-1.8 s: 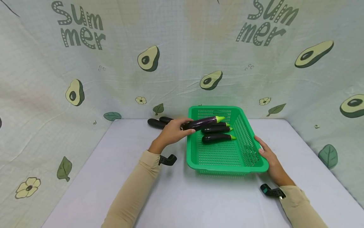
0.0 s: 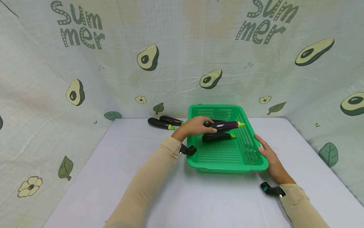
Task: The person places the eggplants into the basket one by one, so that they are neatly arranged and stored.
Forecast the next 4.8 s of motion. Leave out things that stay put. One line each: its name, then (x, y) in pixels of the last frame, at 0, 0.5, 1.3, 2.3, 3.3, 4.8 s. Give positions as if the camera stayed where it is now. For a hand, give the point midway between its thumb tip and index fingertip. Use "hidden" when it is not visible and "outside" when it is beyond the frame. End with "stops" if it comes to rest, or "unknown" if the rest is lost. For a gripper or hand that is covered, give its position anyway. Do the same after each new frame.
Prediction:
purple eggplant with green stem: (224, 125) (223, 129) (221, 138) (220, 139) (220, 142) (218, 146)
left hand: (218, 128) (219, 131) (218, 138) (217, 140) (216, 141) (206, 126)

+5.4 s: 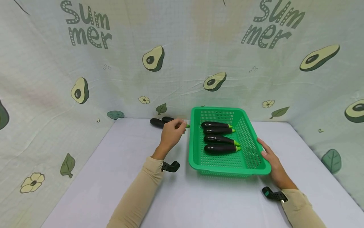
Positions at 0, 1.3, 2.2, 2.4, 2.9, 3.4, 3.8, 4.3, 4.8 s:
purple eggplant with green stem: (159, 124) (159, 124) (165, 125) (165, 125) (165, 125) (165, 125) stops
left hand: (187, 124) (162, 125) (158, 123) (158, 123) (158, 123) (158, 124) (158, 124) (159, 125) (160, 127)

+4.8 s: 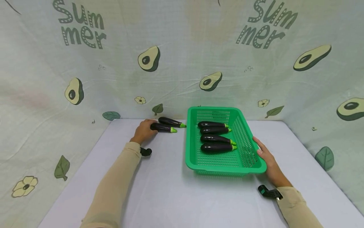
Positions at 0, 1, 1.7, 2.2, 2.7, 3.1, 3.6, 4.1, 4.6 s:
purple eggplant with green stem: (163, 128) (164, 128) (165, 126) (165, 123) (169, 121) (171, 120) (171, 119) (172, 120) (177, 122)
left hand: (156, 127) (158, 128) (160, 127) (161, 125) (166, 124) (167, 122) (168, 122) (168, 123) (173, 124)

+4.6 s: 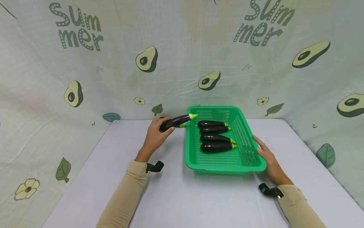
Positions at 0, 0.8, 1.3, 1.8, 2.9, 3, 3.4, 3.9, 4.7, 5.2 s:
purple eggplant with green stem: (176, 122) (190, 129) (196, 129) (204, 128) (216, 128) (217, 129) (221, 136) (226, 139) (223, 146) (220, 152)
left hand: (172, 124) (185, 130) (191, 131) (198, 130) (211, 131) (212, 131) (216, 138) (220, 140) (219, 144) (215, 147)

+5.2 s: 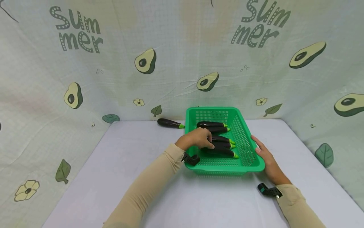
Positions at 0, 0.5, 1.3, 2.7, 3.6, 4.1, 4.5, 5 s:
left hand: (214, 148) (214, 144) (194, 126) (168, 123) stops

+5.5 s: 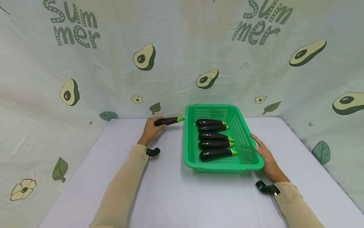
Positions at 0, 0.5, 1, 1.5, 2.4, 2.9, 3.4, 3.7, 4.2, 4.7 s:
purple eggplant with green stem: (168, 121) (167, 120) (165, 120) (165, 120) (166, 119) (168, 119) (172, 119) (176, 119) (183, 121) (185, 121)
left hand: (164, 122) (163, 121) (160, 121) (160, 121) (161, 121) (163, 121) (168, 120) (172, 121) (178, 122) (181, 123)

